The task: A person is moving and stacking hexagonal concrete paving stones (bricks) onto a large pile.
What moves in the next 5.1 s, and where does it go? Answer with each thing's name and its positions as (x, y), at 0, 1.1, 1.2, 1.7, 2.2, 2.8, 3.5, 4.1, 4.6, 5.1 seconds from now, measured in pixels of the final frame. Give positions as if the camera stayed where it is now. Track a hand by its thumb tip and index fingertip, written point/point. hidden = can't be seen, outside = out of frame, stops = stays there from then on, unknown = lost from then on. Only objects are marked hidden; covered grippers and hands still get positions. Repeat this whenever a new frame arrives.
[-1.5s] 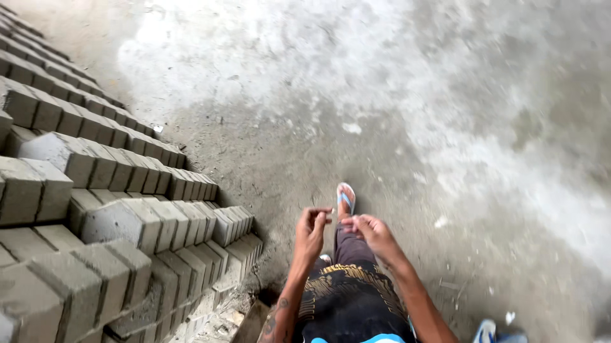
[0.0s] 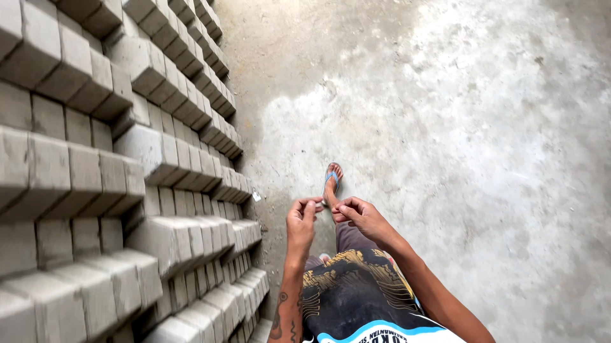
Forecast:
left hand: (312, 201)/(319, 200) outside outside outside outside outside outside outside outside outside
right hand: (339, 206)/(335, 206) outside outside outside outside outside outside outside outside outside

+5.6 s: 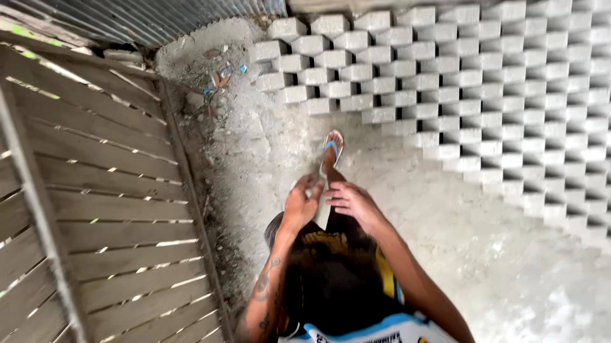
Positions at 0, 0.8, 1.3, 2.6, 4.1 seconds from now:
gray hexagonal concrete paving stone: (321, 106) (321, 106) (324, 110) (320, 76) outside
left hand: (324, 182)/(321, 177) (315, 95)/(308, 116) (321, 101)/(315, 120) (294, 47)/(278, 84) outside
right hand: (340, 184)/(332, 185) (329, 94)/(338, 111) (328, 103)/(337, 117) (329, 49)/(350, 69) outside

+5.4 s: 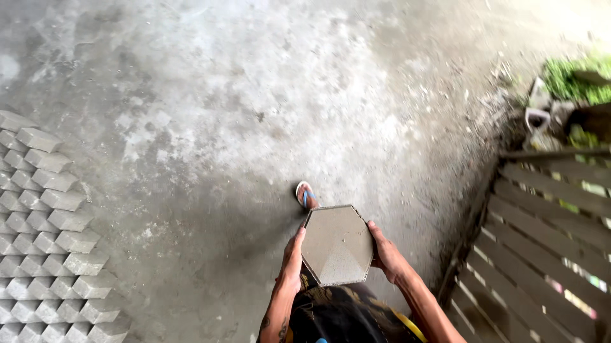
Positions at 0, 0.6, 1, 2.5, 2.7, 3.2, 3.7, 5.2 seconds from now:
gray hexagonal concrete paving stone: (337, 245) (299, 48) outside outside outside outside outside outside
left hand: (300, 230)/(306, 231) (269, 44)/(269, 64) outside outside outside outside outside outside
right hand: (371, 221)/(355, 231) (326, 0)/(320, 39) outside outside outside outside outside outside

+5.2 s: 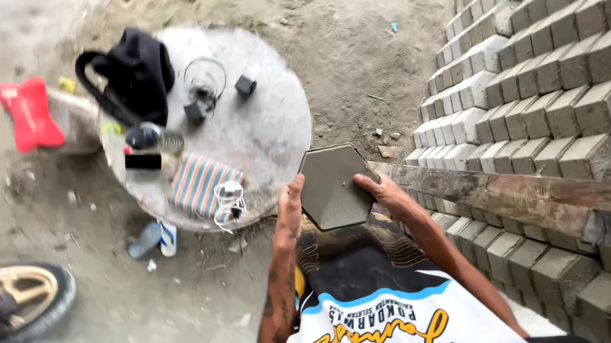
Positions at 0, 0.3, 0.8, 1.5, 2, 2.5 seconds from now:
gray hexagonal concrete paving stone: (336, 187) (375, 100) outside outside outside outside
left hand: (299, 173)/(301, 185) (353, 68)/(348, 91) outside outside outside outside
right hand: (351, 169)/(355, 174) (405, 92)/(399, 112) outside/(497, 45) outside outside outside

